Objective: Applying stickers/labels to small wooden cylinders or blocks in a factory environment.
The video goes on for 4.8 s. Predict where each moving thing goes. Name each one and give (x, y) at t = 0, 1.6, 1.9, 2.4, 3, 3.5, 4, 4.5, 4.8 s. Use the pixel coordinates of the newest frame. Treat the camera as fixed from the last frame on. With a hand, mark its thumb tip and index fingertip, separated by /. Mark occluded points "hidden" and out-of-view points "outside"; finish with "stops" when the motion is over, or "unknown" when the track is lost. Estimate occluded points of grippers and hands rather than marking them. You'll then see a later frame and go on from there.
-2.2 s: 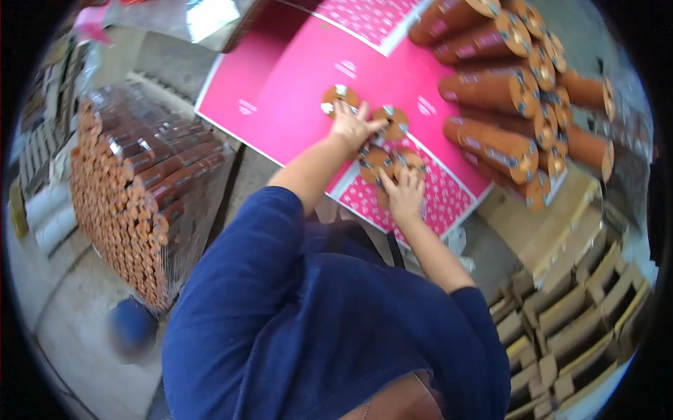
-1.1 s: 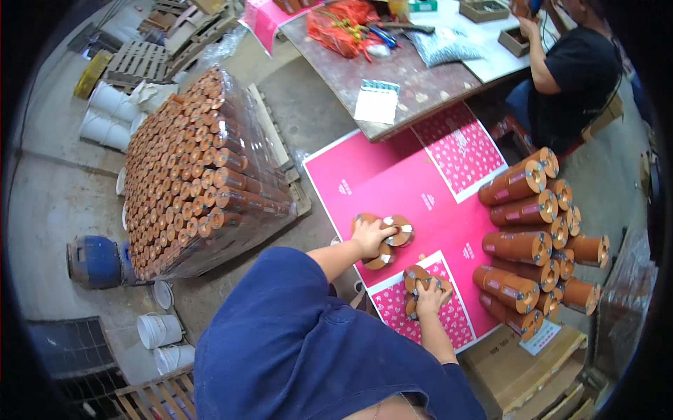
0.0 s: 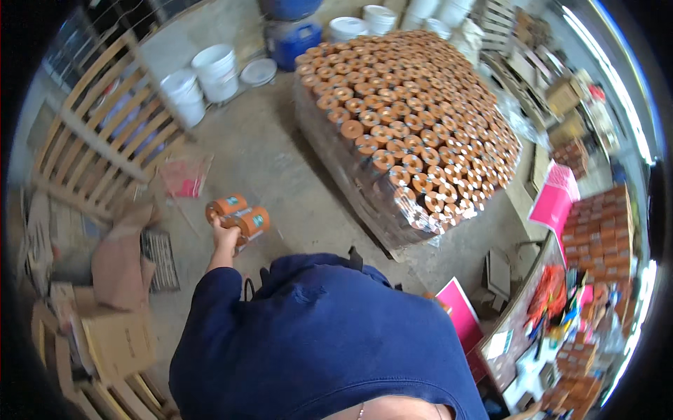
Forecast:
bunch of orange-brown cylinders: (238, 220) (333, 174) (335, 177) (366, 223) (421, 192) (466, 177) (474, 166) (488, 168) (502, 151)
bunch of orange-brown cylinders: (435, 302) (481, 268) (496, 241) (511, 209) (531, 211) (533, 185) (542, 172) (537, 157) (542, 149)
left hand: (237, 229)/(221, 215) (329, 180)/(312, 160) (335, 190)/(313, 167) (375, 233)/(348, 220) (425, 206)/(406, 183) (474, 190)/(460, 170) (480, 178)/(467, 160) (497, 177)/(487, 163) (510, 161)/(500, 145)
right hand: (427, 312)/(445, 301) (479, 280)/(496, 272) (496, 253)/(510, 243) (514, 221)/(518, 205) (533, 220)/(538, 207) (535, 194)/(536, 181) (544, 179)/(546, 168) (540, 163)/(538, 152) (544, 155)/(543, 145)

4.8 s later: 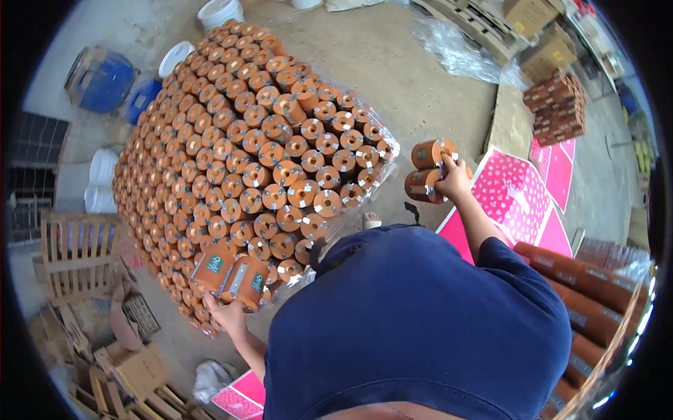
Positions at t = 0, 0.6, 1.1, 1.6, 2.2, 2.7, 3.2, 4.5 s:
bunch of orange-brown cylinders: (231, 276) (260, 238) (332, 165) (341, 179) (332, 180) (326, 178) (340, 187) (340, 187)
bunch of orange-brown cylinders: (434, 170) (445, 114) (422, 74) (355, 93) (341, 124) (340, 121) (346, 128) (301, 71)
left hand: (233, 299)/(204, 287) (272, 247)/(240, 241) (350, 168)/(320, 154) (354, 159)/(332, 156) (341, 161)/(323, 161) (339, 160)/(316, 159) (375, 121)/(363, 128) (318, 63)/(307, 65)
right hand: (436, 185)/(441, 157) (453, 125)/(447, 102) (438, 76)/(422, 57) (372, 87)/(349, 92) (353, 120)/(335, 130) (347, 109)/(327, 111) (351, 111)/(344, 112) (298, 63)/(285, 55)

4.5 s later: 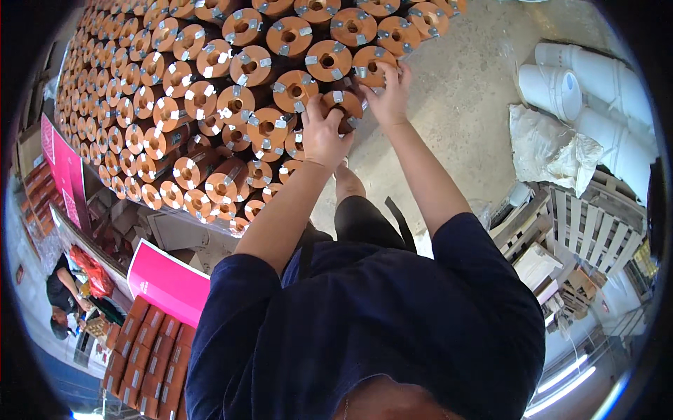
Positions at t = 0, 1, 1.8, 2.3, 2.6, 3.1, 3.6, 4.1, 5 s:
bunch of orange-brown cylinders: (208, 174) (208, 174) (197, 181) (191, 182) (189, 184) (182, 203) stops
orange-brown cylinder: (267, 128) (267, 128) (223, 190) (297, 159) (327, 124) (324, 114) (306, 134) stops
orange-brown cylinder: hidden hidden (236, 136) (236, 136) (236, 136) (236, 136) (231, 144) (240, 147) (308, 142)
left hand: (349, 134)/(342, 117) (357, 131)/(349, 103) (205, 216)/(189, 211) (204, 192)/(187, 182) (206, 193)/(191, 183) (218, 220)/(204, 212) (239, 245)/(226, 237) (239, 251)/(227, 243) (247, 248)/(236, 240)
right hand: (365, 89)/(380, 65) (368, 99)/(372, 85) (244, 201)/(222, 169) (296, 174)/(310, 137) (313, 136)/(347, 106) (308, 131)/(342, 106) (227, 183)/(210, 173) (244, 178)/(236, 164) (311, 164)/(309, 146)

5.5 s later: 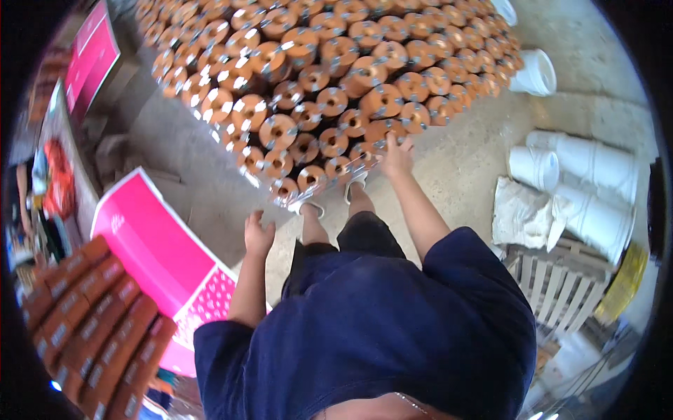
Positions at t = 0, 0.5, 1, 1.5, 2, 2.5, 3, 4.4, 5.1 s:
bunch of orange-brown cylinders: (264, 122) (258, 128) (259, 123) (303, 99) (292, 88) (290, 81) (285, 84) (249, 157) (249, 157)
left hand: (271, 224)/(261, 212) (273, 236)/(261, 227) (271, 247)/(260, 241) (279, 239)/(268, 233) (282, 221)/(272, 214) (277, 239)/(267, 233) (277, 243)/(267, 237) (252, 273)/(242, 271) (264, 291)/(254, 289)
right hand: (380, 155)/(389, 136) (299, 127)/(293, 111) (275, 120)/(262, 113) (318, 105)/(326, 75) (299, 96)/(327, 75) (289, 87)/(319, 72) (287, 104)/(282, 84) (305, 194)/(302, 188) unknown

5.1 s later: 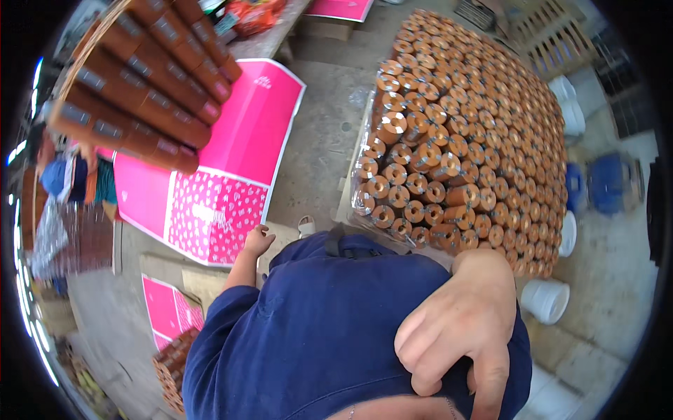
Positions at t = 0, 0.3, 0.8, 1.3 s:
left hand: (275, 238)/(266, 230) (279, 214)/(277, 204) (322, 172)/(323, 161) (346, 110)/(349, 103)
right hand: (491, 398)/outside (371, 406)/outside outside (427, 270)/(461, 225)

